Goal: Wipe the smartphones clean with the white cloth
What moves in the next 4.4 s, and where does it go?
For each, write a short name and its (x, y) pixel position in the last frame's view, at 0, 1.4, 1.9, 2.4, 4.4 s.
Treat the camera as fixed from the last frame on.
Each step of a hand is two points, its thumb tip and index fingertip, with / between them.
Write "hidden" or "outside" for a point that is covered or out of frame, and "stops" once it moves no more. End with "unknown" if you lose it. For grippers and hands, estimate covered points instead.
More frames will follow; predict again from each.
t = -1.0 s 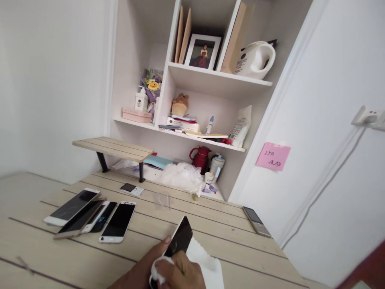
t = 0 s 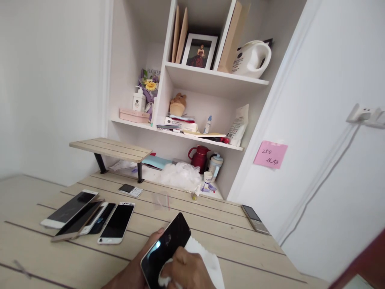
left hand: (165, 229)/(164, 253) (170, 230)/(178, 230) stops

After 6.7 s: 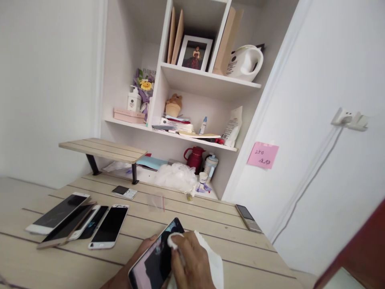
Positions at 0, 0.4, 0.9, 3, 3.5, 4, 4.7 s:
black smartphone with light-colored edges: (156, 256) (157, 256) (154, 251) (162, 248) (156, 246) (152, 245) (158, 254)
white cleaning cloth: (211, 263) (211, 263) (181, 271) hidden hidden (196, 258) (182, 261)
left hand: (161, 232)/(170, 232) (162, 233)/(170, 232) (158, 228)/(161, 246) (168, 233)/(163, 244) (163, 225)/(158, 236) (153, 227)/(147, 257) (162, 235)/(161, 262)

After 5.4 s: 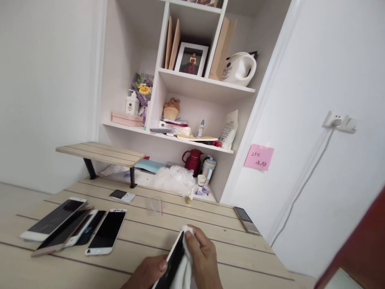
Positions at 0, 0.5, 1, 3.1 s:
black smartphone with light-colored edges: (170, 263) (165, 261) (162, 258) hidden
white cleaning cloth: (185, 268) (183, 268) (178, 271) (204, 267)
left hand: (173, 261)/(170, 279) (170, 258)/(161, 275) (160, 253)/(167, 275) unknown
right hand: (188, 233)/(183, 233) (184, 235)/(190, 247) (176, 245)/(179, 257) (172, 262)/(164, 258)

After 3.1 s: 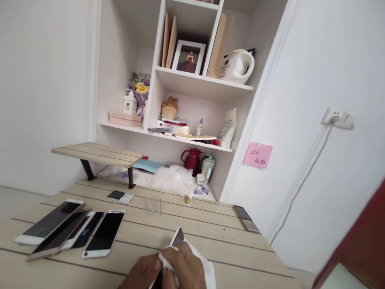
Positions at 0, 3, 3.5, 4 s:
black smartphone with light-colored edges: hidden (170, 263) (151, 253) hidden
white cleaning cloth: (203, 268) (181, 274) (175, 273) (181, 269)
right hand: (170, 264)/(162, 259) (185, 238)/(177, 234) (170, 254)/(163, 257) (181, 234)/(181, 229)

